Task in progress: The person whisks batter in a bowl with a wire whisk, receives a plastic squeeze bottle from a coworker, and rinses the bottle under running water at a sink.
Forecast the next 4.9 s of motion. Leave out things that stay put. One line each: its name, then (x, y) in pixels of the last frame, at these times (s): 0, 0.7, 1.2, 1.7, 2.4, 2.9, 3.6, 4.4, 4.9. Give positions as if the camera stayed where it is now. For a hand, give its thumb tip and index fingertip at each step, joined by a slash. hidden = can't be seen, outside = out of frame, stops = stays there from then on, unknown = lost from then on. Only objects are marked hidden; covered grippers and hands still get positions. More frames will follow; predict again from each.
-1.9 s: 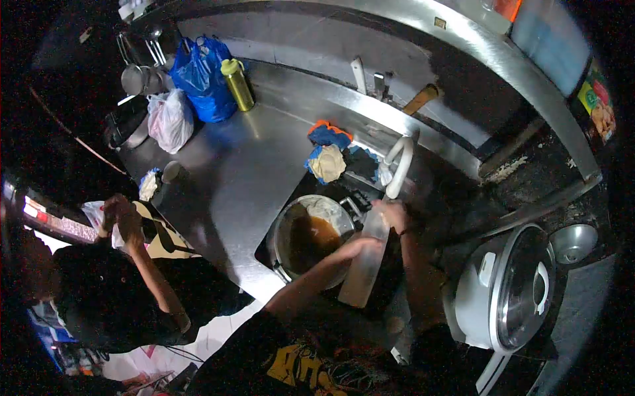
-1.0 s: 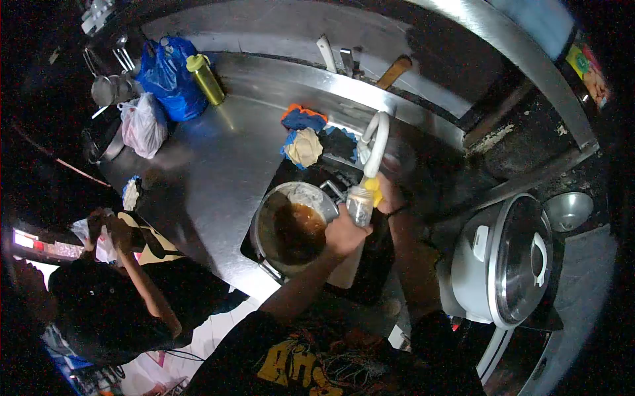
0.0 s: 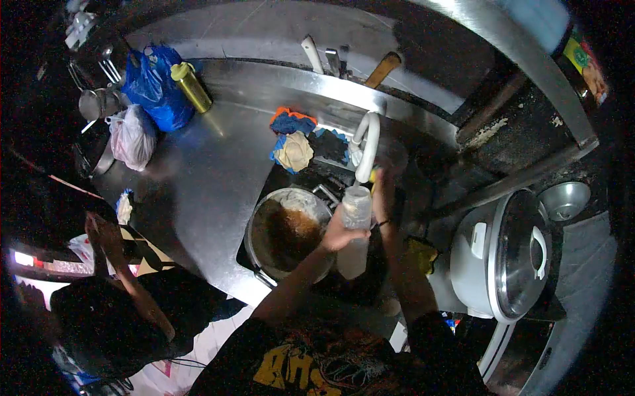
translucent plastic squeeze bottle: (354, 230) (361, 213) (341, 239) (346, 252) (334, 210) (329, 218) (323, 212) (328, 208) (332, 206)
yellow and green sponge: (375, 175) (389, 161) stops
left hand: (366, 231)/(357, 199) (356, 223)/(337, 191) (339, 244)/(341, 246) (342, 237)/(351, 246) (329, 240)/(299, 212) (287, 218)/(287, 217) (280, 226)/(289, 220) (291, 222)/(302, 216) (286, 224)/(302, 221)
right hand: (380, 166)/(378, 164) (348, 189)/(364, 171) (356, 186)/(341, 187) (355, 207)/(344, 214) (341, 187)/(354, 165) (361, 175)/(371, 165) (349, 184)/(356, 164) (347, 182)/(357, 157) (347, 175)/(360, 157)

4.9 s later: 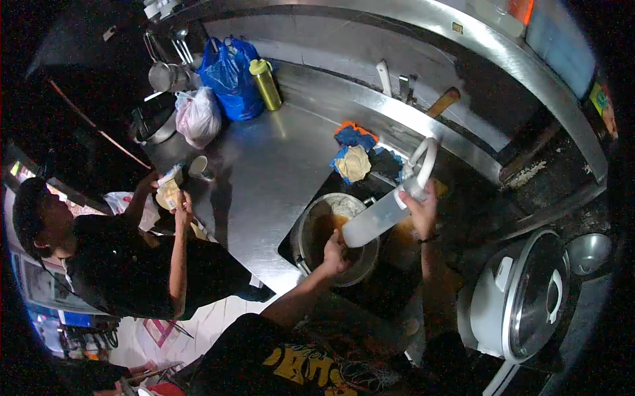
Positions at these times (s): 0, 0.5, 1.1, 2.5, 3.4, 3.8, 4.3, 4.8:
translucent plastic squeeze bottle: (382, 216) (372, 241) (401, 228) (407, 229) (399, 232) (404, 236) (394, 288) (402, 275)
left hand: (335, 225)/(350, 226) (334, 232)/(339, 233) (399, 210)/(394, 195) (401, 260)/(399, 239) (359, 252)/(350, 242) (368, 253)/(359, 241) (398, 223)/(401, 216) (405, 253)/(404, 250)
right hand: (402, 189)/(415, 175) (414, 219)/(413, 213) (392, 255)/(400, 242) (417, 200)/(421, 181) (404, 201)/(421, 184) (411, 200)/(422, 185) (397, 246)/(394, 245) (412, 234)/(411, 232)

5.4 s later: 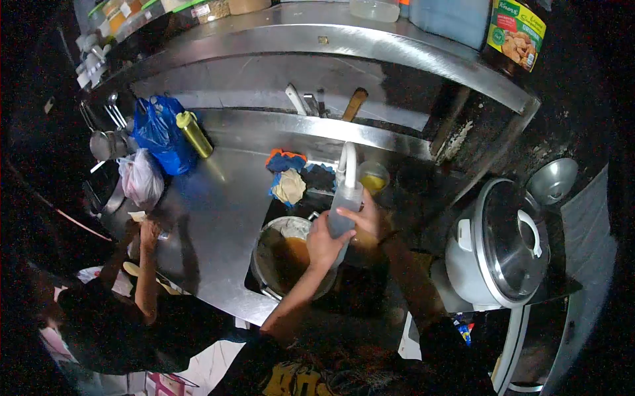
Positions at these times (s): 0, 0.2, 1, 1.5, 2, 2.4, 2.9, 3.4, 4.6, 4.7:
translucent plastic squeeze bottle: (342, 218) (345, 226) (346, 279) (337, 284) (307, 296) (312, 301) (323, 304) (322, 301) (317, 314) (314, 309)
white squeeze bottle cap: (396, 317) (396, 317) (396, 317) (368, 277) (336, 232) (340, 231) (331, 231) hidden (332, 239) (333, 238)
left hand: (351, 229)/(331, 213) (332, 232)/(322, 224) (342, 265)/(351, 272) (332, 260)/(353, 268) (289, 277)/(318, 280) (296, 284)/(326, 286) (296, 290)/(320, 285) (295, 284)/(320, 283) (291, 303)/(312, 292) (292, 301)/(316, 292)
right hand: (339, 207)/(352, 184) (345, 203)/(357, 183) (381, 277)/(388, 261) (380, 292)/(382, 281) (343, 221)/(327, 221) (333, 226)/(332, 222) (337, 217)/(331, 213) (308, 218)/(307, 215) (321, 227)/(317, 227) (328, 229)/(323, 229)

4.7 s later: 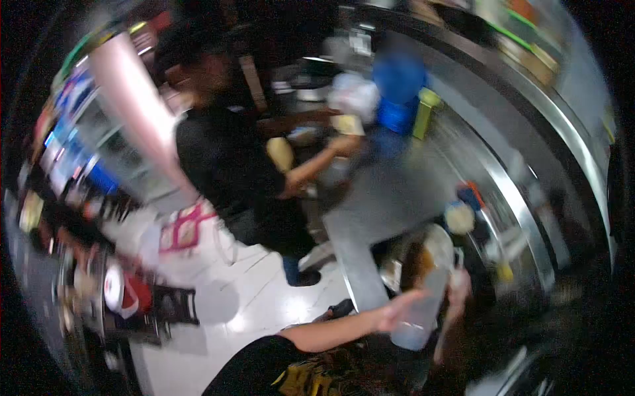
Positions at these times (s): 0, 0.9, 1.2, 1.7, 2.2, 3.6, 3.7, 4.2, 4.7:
translucent plastic squeeze bottle: (422, 309) (426, 303) (430, 298) (432, 293) (430, 291) (426, 293) (430, 298) (436, 290) (428, 280)
white squeeze bottle cap: (459, 279) (467, 278) (465, 277) (473, 266) (477, 281) (478, 311) (479, 320) (481, 343) (481, 343)
left hand: (421, 289)/(432, 299) (433, 282)/(438, 300) (435, 277)/(441, 295) (437, 270)/(441, 291) (436, 268)/(441, 287) (430, 272)/(437, 292) (434, 276)/(439, 295) (441, 271)/(444, 292) (425, 263)/(436, 285)
right hand: (459, 270)/(456, 267) (472, 273)/(465, 267) (465, 273)/(463, 266) (478, 259)/(469, 253) (464, 272)/(480, 277) (467, 306)/(480, 302) (468, 332)/(480, 331) (486, 260)/(495, 262) (500, 253)/(489, 254)

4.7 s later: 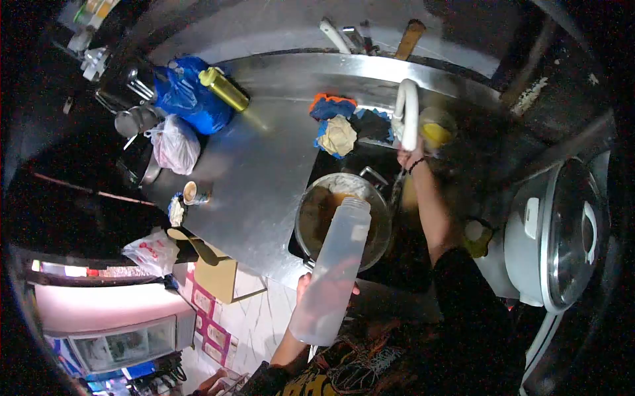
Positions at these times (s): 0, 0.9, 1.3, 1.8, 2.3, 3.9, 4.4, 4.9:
translucent plastic squeeze bottle: (332, 272) (411, 245) (400, 229) (422, 292) (443, 291) (434, 310) (396, 349) outside
white squeeze bottle cap: (474, 231) (469, 239) (435, 244) (385, 248) (392, 298) (383, 313) (335, 383) outside
left hand: (306, 270)/(351, 259) (391, 246)/(406, 244) (397, 246)/(406, 232) (394, 254)/(386, 233) (402, 296)/(391, 288) (391, 317)/(383, 307) (337, 387)/(329, 374) outside
right hand: (410, 126)/(400, 139) (462, 243)/(474, 235) (414, 251)/(421, 237) (444, 281)/(447, 267) (455, 297)/(454, 284) (451, 313)/(443, 301) (394, 362)/(389, 346) outside

